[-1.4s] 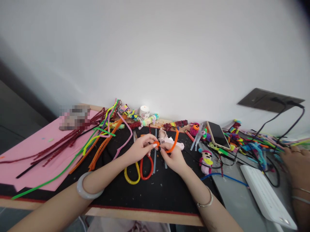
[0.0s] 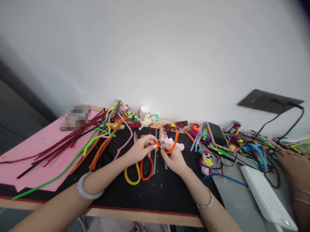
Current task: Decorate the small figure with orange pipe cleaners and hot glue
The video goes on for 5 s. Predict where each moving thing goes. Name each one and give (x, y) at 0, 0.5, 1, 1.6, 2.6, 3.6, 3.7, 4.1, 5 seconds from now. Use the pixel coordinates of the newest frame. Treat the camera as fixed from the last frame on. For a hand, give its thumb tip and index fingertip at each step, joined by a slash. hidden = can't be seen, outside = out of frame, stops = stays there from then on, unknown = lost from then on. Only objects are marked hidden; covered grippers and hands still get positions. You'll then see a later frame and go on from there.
orange pipe cleaner with coiled end: (172, 149) (172, 149) (172, 149) (172, 149) (172, 149) (173, 148) (175, 147) (177, 140) (171, 137)
right hand: (162, 150)/(159, 153) (162, 150)/(160, 154) (162, 150)/(160, 154) (162, 150)/(160, 154) (162, 151)/(160, 155) (162, 148)/(159, 150) (161, 148)/(159, 149) (164, 144)/(162, 148) (165, 143)/(164, 148)

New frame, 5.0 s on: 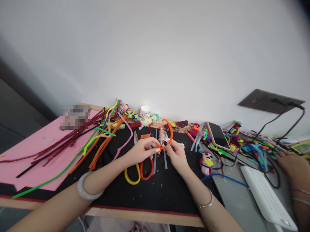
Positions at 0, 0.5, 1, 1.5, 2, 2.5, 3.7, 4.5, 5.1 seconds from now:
orange pipe cleaner with coiled end: (171, 137) (169, 136) (169, 136) (168, 136) (169, 136) (158, 127) (151, 120) stops
pale pink hot glue gun: (165, 137) (165, 137) (165, 137) (165, 137) (165, 137) (165, 137) (172, 137) stops
left hand: (160, 150)/(160, 147) (161, 152)/(162, 150) (161, 153)/(160, 150) (162, 155)/(159, 152) (161, 154)/(161, 151) (157, 143)/(156, 140) (151, 135)/(151, 130) stops
right hand: (165, 143)/(164, 148) (165, 143)/(167, 150) (166, 143)/(167, 151) (166, 143)/(168, 152) (166, 142)/(168, 151) (172, 142)/(169, 139) (169, 142)/(169, 141) (167, 143)/(169, 146) (167, 143)/(168, 146)

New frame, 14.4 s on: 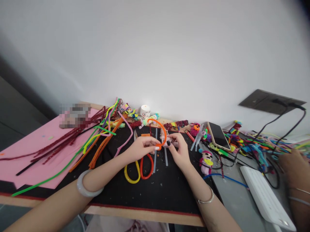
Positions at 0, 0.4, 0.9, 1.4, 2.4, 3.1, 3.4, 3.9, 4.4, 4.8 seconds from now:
orange pipe cleaner with coiled end: (163, 128) (174, 133) (177, 138) (177, 139) (174, 142) (175, 142) (174, 142) (178, 145) stops
left hand: (159, 148)/(161, 145) (160, 152)/(162, 149) (158, 146)/(159, 142) (157, 146)/(159, 143) (157, 144)/(158, 140) (156, 142)/(156, 137) (157, 142)/(155, 136) (155, 144)/(156, 136) (156, 152)/(161, 145) (157, 151)/(161, 145)
right hand: (169, 142)/(168, 138) (170, 143)/(170, 145) (169, 143)/(170, 144) (169, 143)/(169, 148) (165, 146)/(165, 152) (165, 146)/(163, 150) (165, 146)/(162, 148) (165, 143)/(164, 145) stops

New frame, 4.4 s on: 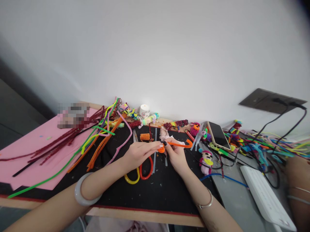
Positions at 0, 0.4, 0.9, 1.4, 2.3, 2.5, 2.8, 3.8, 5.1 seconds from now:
orange pipe cleaner with coiled end: (178, 145) (179, 146) (179, 144) (174, 140) (173, 139) (173, 139) (173, 139) (173, 137) (159, 132)
left hand: (155, 152)/(161, 145) (157, 151)/(161, 145) (157, 147)/(159, 142) (158, 143)/(157, 137) (158, 145)/(159, 141) (159, 146)/(159, 142) (159, 147)/(158, 144) (160, 149)/(159, 146) (159, 145)/(157, 142)
right hand: (164, 142)/(164, 144) (164, 142)/(164, 145) (165, 142)/(165, 145) (163, 144)/(163, 147) (164, 145)/(163, 149) (164, 145)/(163, 148) (164, 145)/(163, 149) (165, 143)/(163, 147) (174, 142)/(173, 134)

